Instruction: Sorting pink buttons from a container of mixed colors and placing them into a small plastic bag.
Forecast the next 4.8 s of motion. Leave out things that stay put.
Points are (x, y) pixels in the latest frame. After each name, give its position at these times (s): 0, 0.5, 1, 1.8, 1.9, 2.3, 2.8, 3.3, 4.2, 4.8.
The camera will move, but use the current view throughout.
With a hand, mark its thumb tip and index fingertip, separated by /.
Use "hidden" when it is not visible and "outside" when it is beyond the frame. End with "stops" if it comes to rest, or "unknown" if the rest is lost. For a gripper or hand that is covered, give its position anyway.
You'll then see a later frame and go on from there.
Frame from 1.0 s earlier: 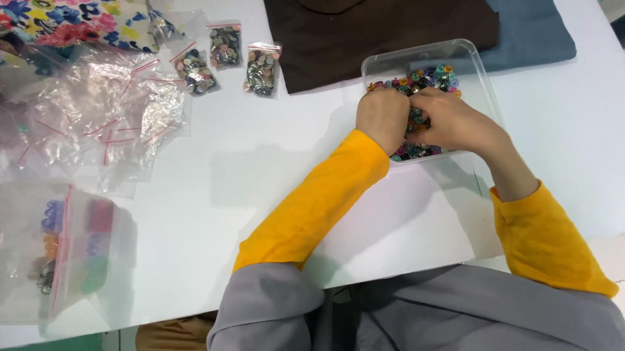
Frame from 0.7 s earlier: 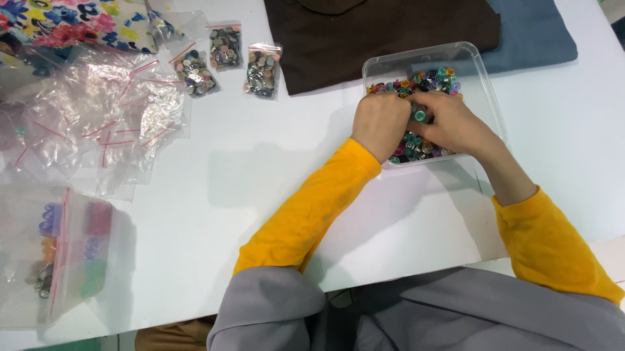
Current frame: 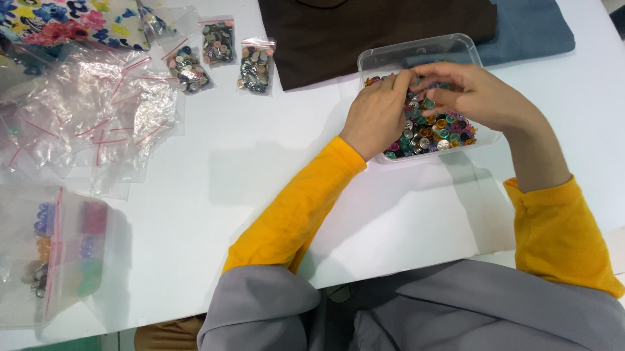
orange button: hidden hidden hidden hidden hidden hidden (321, 155) (318, 133) stops
left hand: (391, 109)/(409, 86) (397, 113)/(410, 108) (404, 121)/(424, 128) (410, 119)/(408, 117) (411, 118)/(418, 109) (358, 108)/(360, 105) (291, 143)/(289, 138) (294, 145)/(293, 134) (322, 131)/(320, 117) (387, 116)/(391, 128)
right hand: (430, 93)/(409, 73) (430, 103)/(419, 88) (436, 131)/(431, 112) (433, 121)/(426, 121) (428, 121)/(428, 127) (402, 93)/(421, 105) (322, 159)/(327, 154) (317, 138)/(326, 135) (371, 110)/(362, 95) (408, 94)/(400, 90)

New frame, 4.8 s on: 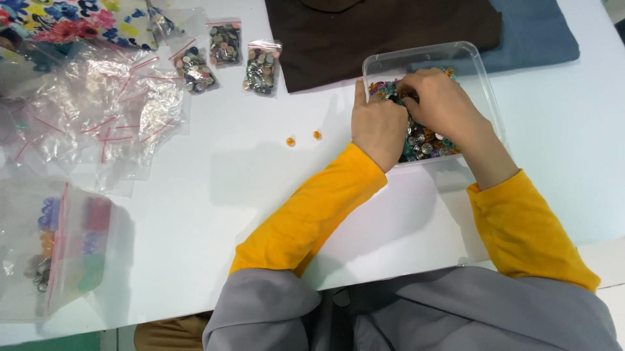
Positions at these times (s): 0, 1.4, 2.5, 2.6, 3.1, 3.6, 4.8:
orange button: hidden (296, 154) (264, 149) stops
left hand: (389, 120)/(392, 132) (241, 148)/(240, 140) (235, 162)/(241, 142) (236, 162)/(241, 141) (292, 134)/(306, 117) (412, 143)/(410, 101) (408, 107)/(415, 98)
right hand: (410, 98)/(402, 94) (296, 159)/(295, 153) (265, 154)/(262, 144) (267, 151)/(263, 139) (405, 122)/(402, 93) (432, 131)/(421, 95) (435, 107)/(447, 116)

